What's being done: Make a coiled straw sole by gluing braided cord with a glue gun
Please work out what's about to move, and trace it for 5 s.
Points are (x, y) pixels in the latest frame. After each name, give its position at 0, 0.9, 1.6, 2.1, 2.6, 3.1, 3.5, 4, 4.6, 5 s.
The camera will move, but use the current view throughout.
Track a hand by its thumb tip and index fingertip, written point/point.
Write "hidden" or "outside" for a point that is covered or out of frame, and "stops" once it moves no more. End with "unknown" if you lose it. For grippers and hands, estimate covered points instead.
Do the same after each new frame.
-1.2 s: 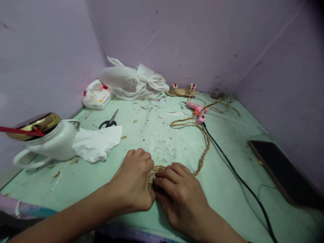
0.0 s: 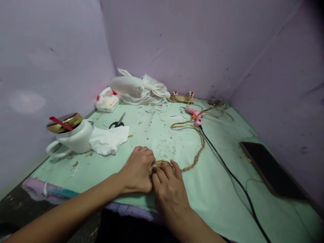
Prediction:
coiled straw sole: (156, 167) (154, 168) (155, 168) (154, 168) (154, 168) (154, 168) (159, 174) (165, 158) (159, 160) (160, 160)
left hand: (148, 176)/(152, 172) (153, 179)/(152, 174) (151, 176)/(153, 172) (151, 177)/(152, 174) (152, 177)/(152, 174) (151, 177)/(154, 168) (149, 182)/(158, 170) (156, 164)/(163, 148) (155, 160)/(152, 151) (156, 159)/(155, 155)
right hand: (156, 176)/(150, 178) (161, 181)/(153, 178) (160, 180)/(153, 177) (160, 180)/(153, 177) (160, 178)/(153, 179) (161, 178)/(153, 179) (166, 180)/(168, 154) (174, 163)/(173, 149) (173, 164)/(169, 153) (174, 161)/(167, 153)

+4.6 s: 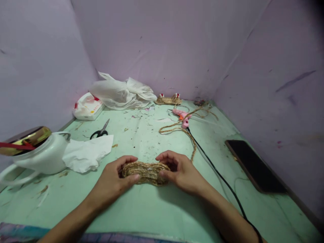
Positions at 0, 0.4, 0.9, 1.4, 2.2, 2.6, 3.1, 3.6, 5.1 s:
coiled straw sole: (146, 173) (147, 172) (147, 173) (158, 151) (156, 140) (159, 142) (161, 141) (162, 141) (153, 154)
left hand: (140, 173)/(138, 162) (142, 172)/(142, 166) (142, 174)/(142, 167) (157, 152)/(157, 153) (164, 155)/(163, 152) (158, 147)/(161, 151) (155, 144)/(158, 147) (146, 143)/(139, 150) (164, 202)/(149, 198)
right hand: (160, 175)/(156, 162) (162, 171)/(154, 163) (160, 174)/(152, 161) (160, 158)/(165, 149) (165, 149)/(162, 146) (166, 147)/(164, 144) (160, 158)/(162, 148) (161, 156)/(162, 147) unknown

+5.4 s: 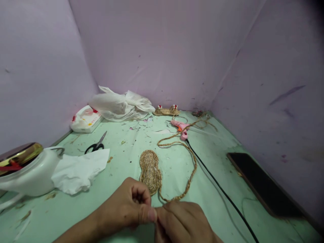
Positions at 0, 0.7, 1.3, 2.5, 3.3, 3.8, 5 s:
coiled straw sole: (150, 171) (150, 171) (150, 171) (150, 171) (149, 180) (150, 186) (160, 173)
left hand: (158, 215)/(145, 214) (155, 222)/(147, 218) (148, 230)/(142, 220) (138, 159)/(132, 169) (142, 184)/(133, 196) (144, 168)/(142, 165) (144, 158)/(145, 163)
right hand: (160, 216)/(154, 226) (161, 216)/(155, 223) (168, 200)/(167, 213) (182, 169)/(193, 192) (165, 176)/(159, 169) (159, 182)/(161, 184) (165, 169)/(166, 162)

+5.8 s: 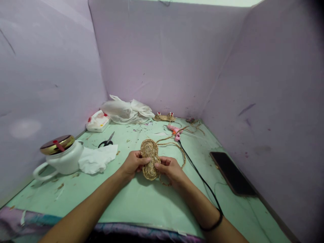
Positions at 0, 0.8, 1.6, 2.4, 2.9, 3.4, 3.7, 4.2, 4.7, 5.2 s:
coiled straw sole: (150, 159) (148, 153) (149, 161) (144, 165) (144, 165) (143, 164) (144, 162) (146, 160) (152, 163) (153, 159)
braided straw cord: (181, 150) (181, 150) (181, 150) (181, 150) (175, 151) (175, 150) (176, 150) (178, 153) (187, 163) (184, 161)
left hand: (153, 159)/(148, 160) (151, 161)/(146, 162) (140, 150)/(137, 139) (147, 156)/(142, 159) (146, 159)/(144, 157) (146, 158)/(143, 156) (146, 156)/(143, 155) (147, 156)/(144, 154) (152, 162)/(152, 158) (153, 162)/(153, 158)
right hand: (153, 166)/(151, 161) (153, 169)/(151, 164) (161, 168)/(156, 166) (159, 156)/(153, 151) (165, 152)/(162, 150) (164, 155)/(161, 151) (160, 157)/(158, 153) (158, 157)/(158, 151) (161, 153)/(161, 149) (159, 156)/(159, 145)

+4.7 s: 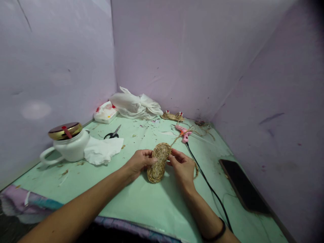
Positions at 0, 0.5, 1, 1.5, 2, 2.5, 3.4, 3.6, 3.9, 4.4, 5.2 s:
coiled straw sole: (159, 163) (160, 158) (160, 162) (161, 163) (162, 163) (160, 162) (158, 157) (158, 157) (159, 156) (160, 157) (165, 153)
braided straw cord: (195, 167) (192, 164) (200, 169) (202, 173) (203, 173) (203, 172) (196, 165) (194, 164) (193, 168) stops
left hand: (160, 161)/(159, 157) (160, 161)/(160, 157) (158, 165)/(160, 160) (160, 166)/(161, 162) (161, 167)/(163, 162) (160, 164)/(161, 160) (158, 161)/(158, 156) (158, 160)/(157, 155) (159, 160)/(159, 155) (160, 161)/(159, 155) (155, 158)/(155, 153)
right hand: (169, 153)/(169, 149) (166, 156)/(168, 144) (174, 149)/(170, 145) (177, 148)/(175, 148) (177, 149)/(175, 147) (176, 152)/(171, 147) (168, 156)/(166, 154) (167, 158)/(164, 154) (165, 157)/(161, 157) (163, 156)/(164, 162) (169, 151)/(167, 151)

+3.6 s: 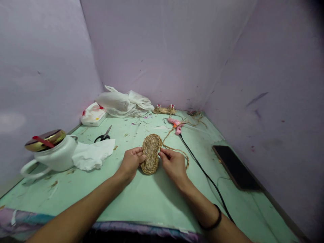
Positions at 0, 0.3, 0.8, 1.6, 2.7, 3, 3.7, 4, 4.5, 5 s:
coiled straw sole: (151, 154) (152, 153) (152, 153) (159, 148) (151, 155) (151, 156) (151, 162) (148, 161) (157, 159) (160, 152)
braided straw cord: (186, 155) (184, 159) (185, 159) (185, 159) (169, 142) (169, 145) (191, 158) stops
left hand: (150, 157)/(150, 152) (151, 156)/(151, 151) (152, 157)/(151, 152) (148, 155)/(148, 150) (152, 158)/(149, 155) (152, 158)/(149, 155) (152, 156)/(152, 156) (150, 155)/(150, 154) (129, 137)/(129, 136) (110, 128)/(108, 126)
right hand: (160, 153)/(157, 150) (158, 153)/(154, 153) (155, 152)/(157, 158) (162, 146)/(160, 146) (170, 145)/(169, 139) (172, 142)/(171, 138) (161, 149)/(163, 147) (161, 149)/(163, 149) (156, 153)/(156, 150) (164, 146)/(162, 144)

